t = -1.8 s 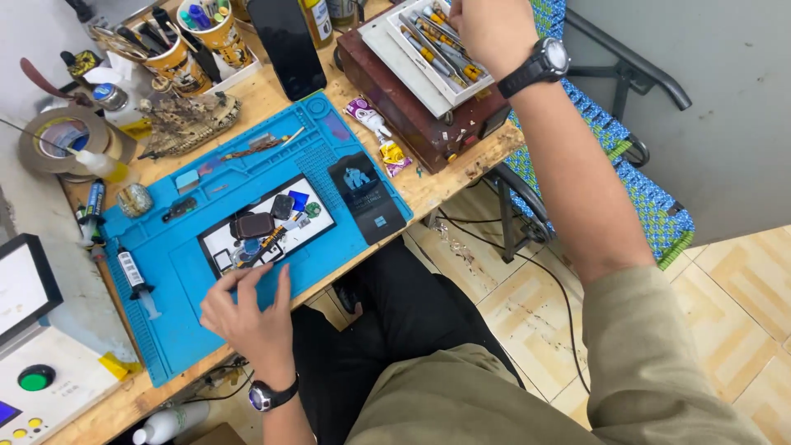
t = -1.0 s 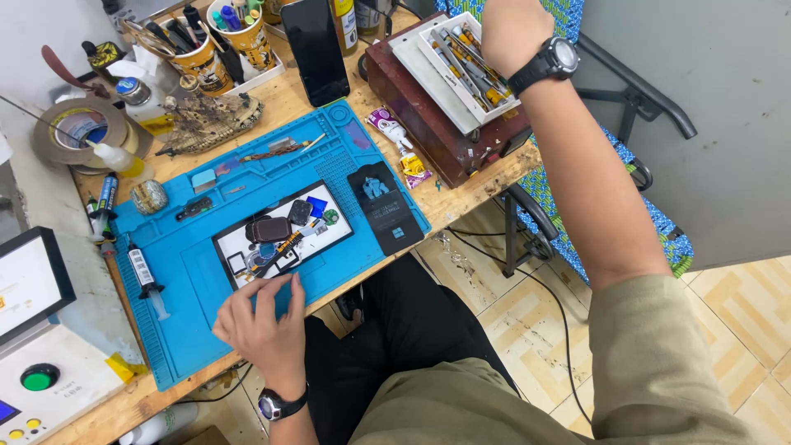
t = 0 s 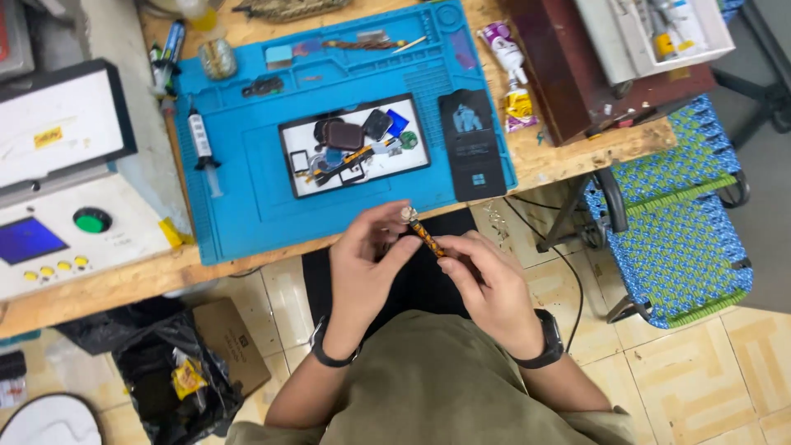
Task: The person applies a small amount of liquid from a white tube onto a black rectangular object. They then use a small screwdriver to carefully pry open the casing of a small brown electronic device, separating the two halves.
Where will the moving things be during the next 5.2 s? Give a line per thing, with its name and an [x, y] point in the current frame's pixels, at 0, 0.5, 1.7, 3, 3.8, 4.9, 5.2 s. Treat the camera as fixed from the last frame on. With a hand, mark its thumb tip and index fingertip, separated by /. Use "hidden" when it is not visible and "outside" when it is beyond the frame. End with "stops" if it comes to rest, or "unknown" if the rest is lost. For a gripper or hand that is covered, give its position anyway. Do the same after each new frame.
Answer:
orange patterned pry tool: [428, 239] [421, 260] [512, 159] [546, 139] outside [430, 65] [400, 87]
small brown smartwatch body: [344, 135] [344, 135] [344, 135] [344, 135] [349, 131] [353, 87] [358, 104]
left hand: [416, 233]/[402, 208] [410, 246]/[426, 244] [361, 208]/[368, 209] [338, 215]/[346, 218] [366, 135]/[322, 118] [319, 79]/[311, 5] [302, 80]/[301, 16]
right hand: [446, 256]/[442, 237] [424, 280]/[428, 278] [470, 143]/[469, 136] [487, 119]/[480, 108] outside [367, 75]/[359, 64] [361, 108]/[341, 78]

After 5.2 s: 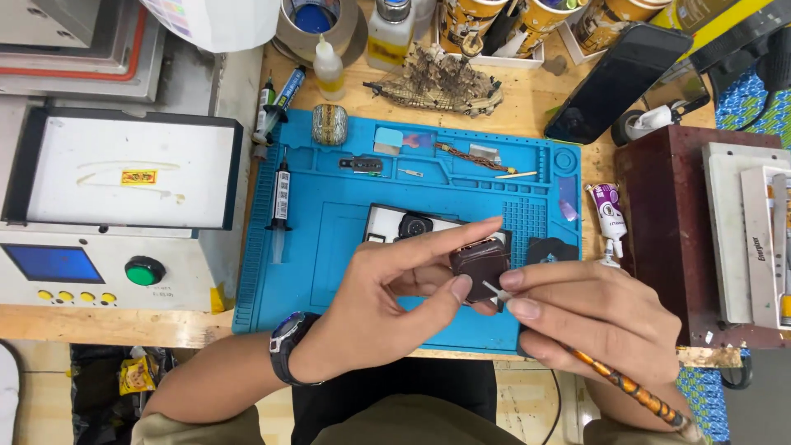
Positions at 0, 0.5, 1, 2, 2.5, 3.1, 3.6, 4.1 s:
orange patterned pry tool: [593, 363] [581, 381] [582, 384] [578, 367] [578, 348] [620, 334] [568, 278] [560, 285]
left hand: [470, 286]/[495, 223] [468, 287]/[492, 228] [468, 282]/[491, 227] [463, 273]/[491, 226] [457, 263]/[487, 219] stops
right hand: [521, 336]/[517, 307] [500, 328]/[501, 304] [494, 320]/[498, 302] [489, 314]/[490, 289] [493, 301]/[483, 277] [584, 310]/[533, 254] [495, 246]/[507, 228] [489, 248]/[499, 235]

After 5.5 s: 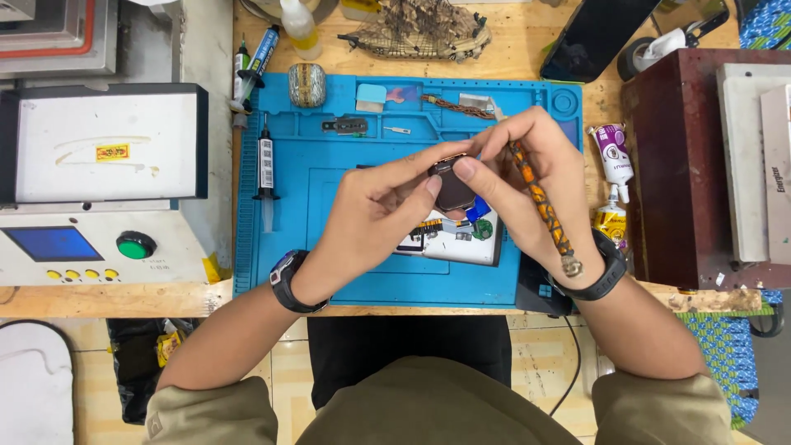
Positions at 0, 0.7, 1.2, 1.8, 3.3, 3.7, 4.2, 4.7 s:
orange patterned pry tool: [538, 195] [530, 202] [521, 206] [517, 199] [542, 330] [571, 349] [611, 378] [621, 366]
small brown smartwatch body: [451, 183] [453, 186] [447, 186] [448, 183] [390, 109] [385, 109] [399, 117] [400, 119]
black rectangular glass sheet with blue print: [539, 287] [539, 287] [539, 287] [539, 287] [552, 255] [579, 267] [601, 293] [566, 284]
left hand: [437, 183]/[461, 144] [439, 188]/[467, 144] [435, 189]/[464, 146] [438, 177]/[463, 140] [371, 102]/[389, 64] [368, 99]/[384, 61] [382, 108]/[403, 75] [384, 112]/[406, 83]
right hand: [461, 161]/[492, 153] [463, 164]/[489, 159] [459, 167]/[483, 161] [459, 162]/[481, 158] [524, 296]/[561, 313] [553, 312]/[596, 329] [579, 333]/[630, 351] [609, 353]/[626, 310]

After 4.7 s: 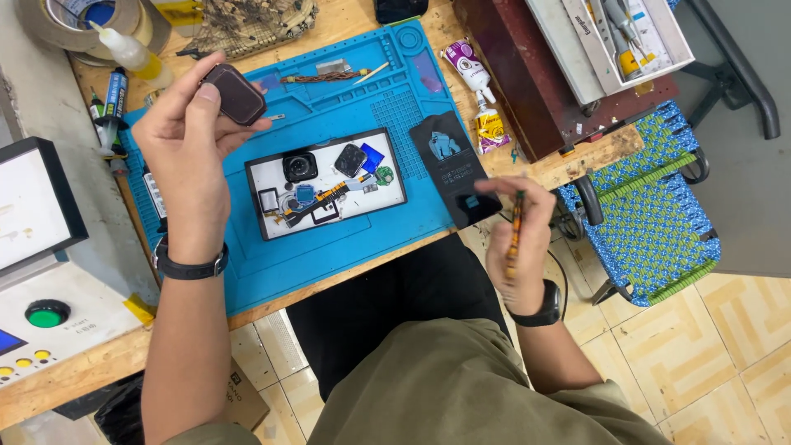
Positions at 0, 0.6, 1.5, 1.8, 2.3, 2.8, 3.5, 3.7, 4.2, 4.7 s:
orange patterned pry tool: [515, 230] [508, 194] [534, 177] [519, 65] [384, 79] [385, 113] [381, 149] stops
small brown smartwatch body: [234, 94] [199, 88] [301, 133] [331, 152] [286, 121] [287, 114] [298, 118] stops
left hand: [212, 92]/[222, 59] [170, 92]/[187, 54] [284, 124]/[302, 96] [312, 144]/[333, 115] [264, 117]/[278, 81] [274, 130]/[279, 76] [293, 139]/[281, 82] [296, 141]/[284, 83] [295, 142]/[281, 85] [283, 135]/[283, 83]
right hand: [497, 221]/[506, 184] [462, 171]/[459, 170] [491, 143]/[476, 145] [426, 52]/[421, 26] [322, 83]/[316, 77] [335, 123]/[326, 108] [333, 154]/[320, 128] [333, 154]/[320, 128] [328, 152]/[317, 127] [321, 150]/[305, 126]

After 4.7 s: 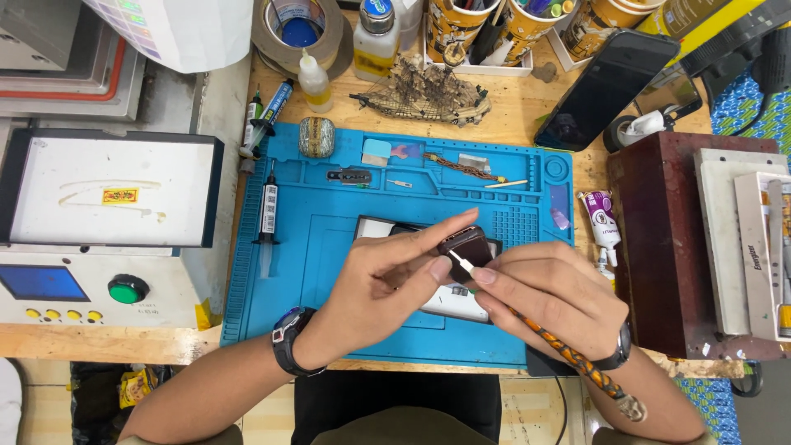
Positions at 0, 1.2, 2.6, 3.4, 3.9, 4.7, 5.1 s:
orange patterned pry tool: [550, 337] [568, 285] [534, 294] [707, 272] outside [599, 393] [597, 386]
small brown smartwatch body: [466, 252] [467, 262] [457, 261] [446, 242] [480, 295] [477, 287] [479, 287]
left hand: [448, 264]/[470, 215] [457, 269]/[477, 226] [449, 263]/[471, 231] [438, 242]/[456, 210] [469, 287]/[497, 267] [466, 277]/[495, 258] [470, 286]/[496, 258]
right hand: [477, 294]/[481, 275] [501, 260]/[501, 228] [473, 262]/[479, 252] [700, 211]/[665, 167] [623, 389]/[623, 387] [563, 347]/[571, 343] [562, 342]/[570, 339]

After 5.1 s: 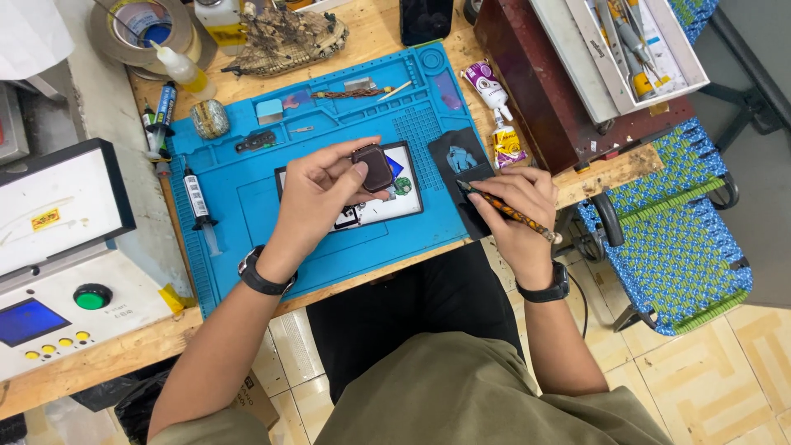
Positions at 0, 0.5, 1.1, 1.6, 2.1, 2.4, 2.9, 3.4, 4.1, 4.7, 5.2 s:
orange patterned pry tool: [509, 211] [506, 122] [414, 152] [408, 158] [411, 157] [411, 153] [403, 115] [404, 121] [387, 141] [466, 39] [439, 93]
small brown smartwatch body: [372, 168] [349, 139] [330, 132] [331, 136] [332, 136] [331, 134] [348, 141] [347, 141] [336, 154] [363, 166] [355, 159]
left hand: [362, 169]/[376, 138] [349, 159]/[335, 105] [341, 157]/[317, 101] [346, 165]/[321, 107] [345, 163]/[323, 106] [344, 162]/[325, 105] [352, 165]/[339, 110] [350, 165]/[339, 109] [333, 152]/[335, 123] [357, 160]/[368, 139] [347, 151]/[357, 126]
right hand: [471, 191]/[473, 184] [422, 114]/[426, 111] [358, 163]/[351, 146] [363, 168]/[352, 144] [363, 165]/[353, 142] [367, 158]/[355, 138] [354, 125]/[354, 105] [353, 125]/[355, 113] [338, 137]/[336, 126] outside/[408, 2] [382, 43]/[362, 64]

